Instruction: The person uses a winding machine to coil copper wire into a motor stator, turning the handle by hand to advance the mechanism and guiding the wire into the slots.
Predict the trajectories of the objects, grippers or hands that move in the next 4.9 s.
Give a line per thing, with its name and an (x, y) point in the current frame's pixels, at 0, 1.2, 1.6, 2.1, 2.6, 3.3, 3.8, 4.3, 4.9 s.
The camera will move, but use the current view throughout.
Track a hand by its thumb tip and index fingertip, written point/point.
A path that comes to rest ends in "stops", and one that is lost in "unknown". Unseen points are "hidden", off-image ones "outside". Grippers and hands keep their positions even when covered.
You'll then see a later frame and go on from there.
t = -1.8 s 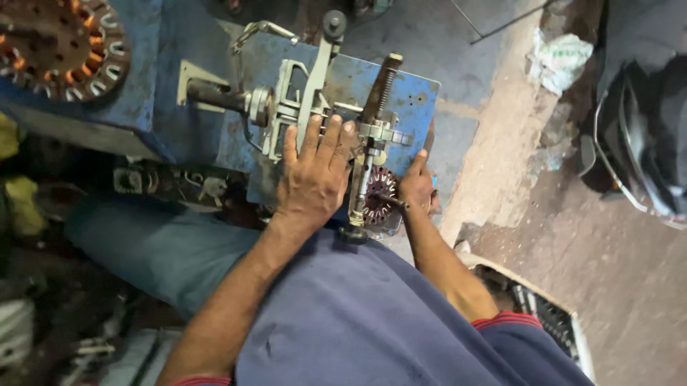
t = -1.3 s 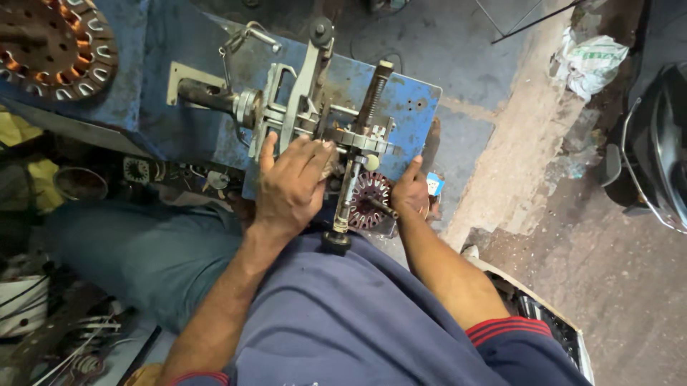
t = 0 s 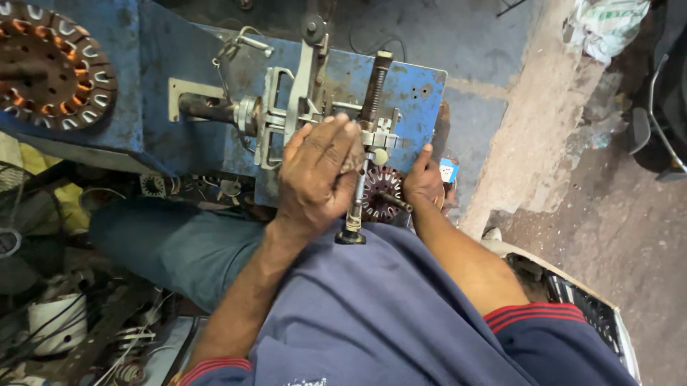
grey metal winding arm mechanism: (298, 120) (285, 115) (300, 116) (293, 121) (295, 117) (299, 123) stops
left hand: (354, 162)/(353, 124) (346, 159)/(354, 123) (366, 162)/(381, 131) (352, 163)/(367, 129) (340, 163)/(348, 126) (355, 169)/(372, 136) (344, 173)/(358, 135) (338, 166)/(346, 134) (373, 172)/(388, 142)
right hand: (427, 145)/(419, 162) (416, 147)/(421, 152) (428, 147)/(418, 160) (428, 146)/(418, 161) (423, 125)/(425, 142) stops

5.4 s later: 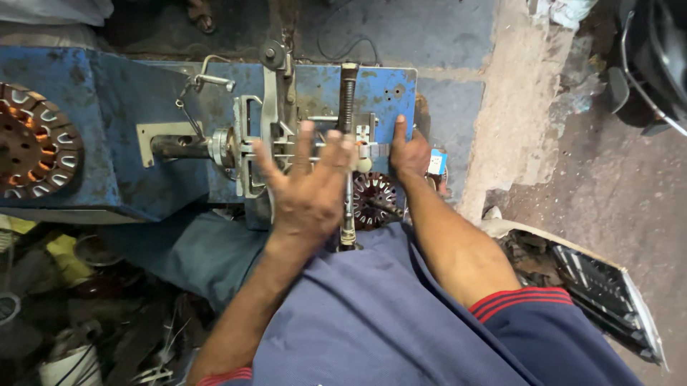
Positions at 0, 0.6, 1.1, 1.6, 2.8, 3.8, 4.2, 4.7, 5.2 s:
left hand: (338, 169)/(349, 141) (326, 177)/(341, 143) (334, 180)/(357, 149) (327, 176)/(348, 145) (330, 175)/(335, 133) (340, 178)/(337, 134) stops

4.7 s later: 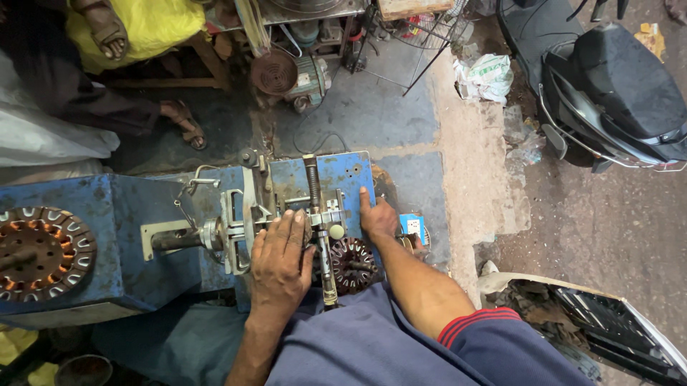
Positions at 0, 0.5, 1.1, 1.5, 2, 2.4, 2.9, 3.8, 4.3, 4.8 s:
grey metal winding arm mechanism: (249, 227) (249, 227) (246, 230) (246, 231) (246, 230) (246, 229) (241, 233) (225, 236) (234, 226) (233, 228)
left hand: (313, 249)/(299, 213) (312, 249)/(299, 213) (311, 251)/(298, 215) (310, 250)/(298, 214) (309, 247)/(296, 212) (310, 247)/(297, 210) (308, 248)/(290, 212) (300, 244)/(273, 210) (310, 248)/(305, 211) (308, 245)/(304, 212)
right hand: (362, 190)/(373, 203) (362, 189)/(372, 203) (362, 190)/(372, 203) (361, 190)/(372, 203) (360, 188)/(371, 202) (360, 187)/(370, 202) (358, 187)/(372, 202) (360, 182)/(375, 173) stops

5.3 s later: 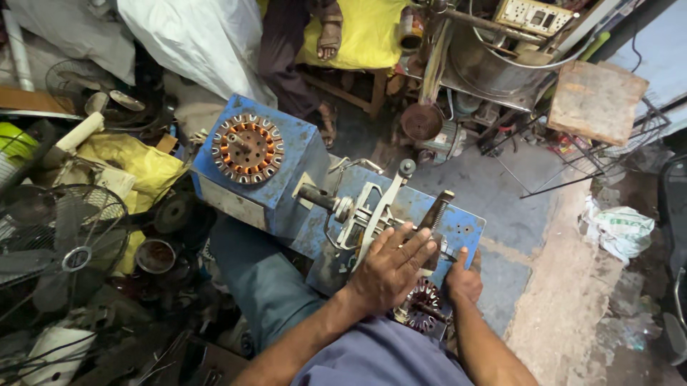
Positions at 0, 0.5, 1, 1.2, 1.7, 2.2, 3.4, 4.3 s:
left hand: (419, 272)/(432, 242) (409, 271)/(426, 238) (410, 273)/(425, 238) (408, 274)/(424, 239) (313, 242)/(222, 219) (401, 295)/(387, 230) (416, 256)/(433, 237) (409, 254)/(421, 230)

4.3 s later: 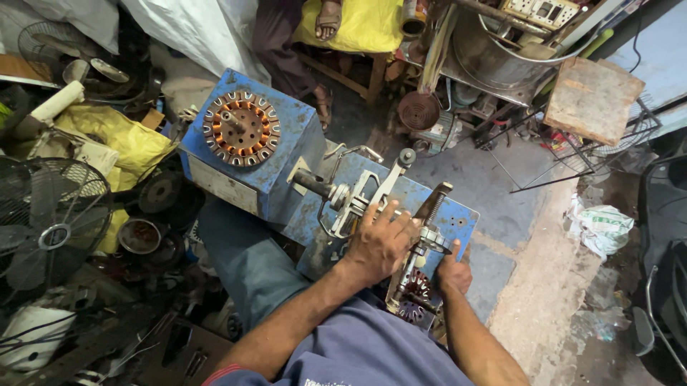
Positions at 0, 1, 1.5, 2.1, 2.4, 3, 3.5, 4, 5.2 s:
left hand: (407, 245)/(421, 222) (408, 250)/(420, 222) (406, 252)/(417, 226) (397, 250)/(410, 217) (414, 252)/(432, 228) (407, 253)/(414, 222) (395, 239)/(411, 211) (374, 200)/(385, 185) (414, 259)/(432, 227)
right hand: (456, 240)/(469, 243) (452, 243)/(468, 242) (455, 244)/(476, 242) (458, 241)/(469, 244) (459, 242)/(454, 259) (457, 239)/(456, 258) (456, 240)/(454, 256) (456, 239)/(458, 251) (454, 244)/(467, 245)

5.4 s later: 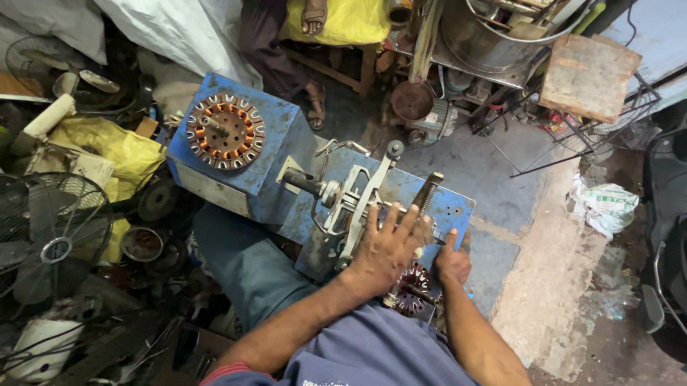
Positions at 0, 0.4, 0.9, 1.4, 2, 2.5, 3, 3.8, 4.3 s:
left hand: (416, 253)/(427, 216) (421, 264)/(428, 225) (410, 248)/(426, 219) (518, 349)/(543, 327) (512, 310)/(527, 306) (508, 309)/(518, 293) (413, 253)/(419, 226) (423, 235)/(425, 216) (410, 235)/(423, 212)
right hand: (452, 229)/(452, 244) (451, 232)/(469, 233) (454, 229)/(453, 248) (455, 227)/(450, 246) (454, 226)/(450, 252) (455, 229)/(456, 248) (452, 230)/(468, 232) stops

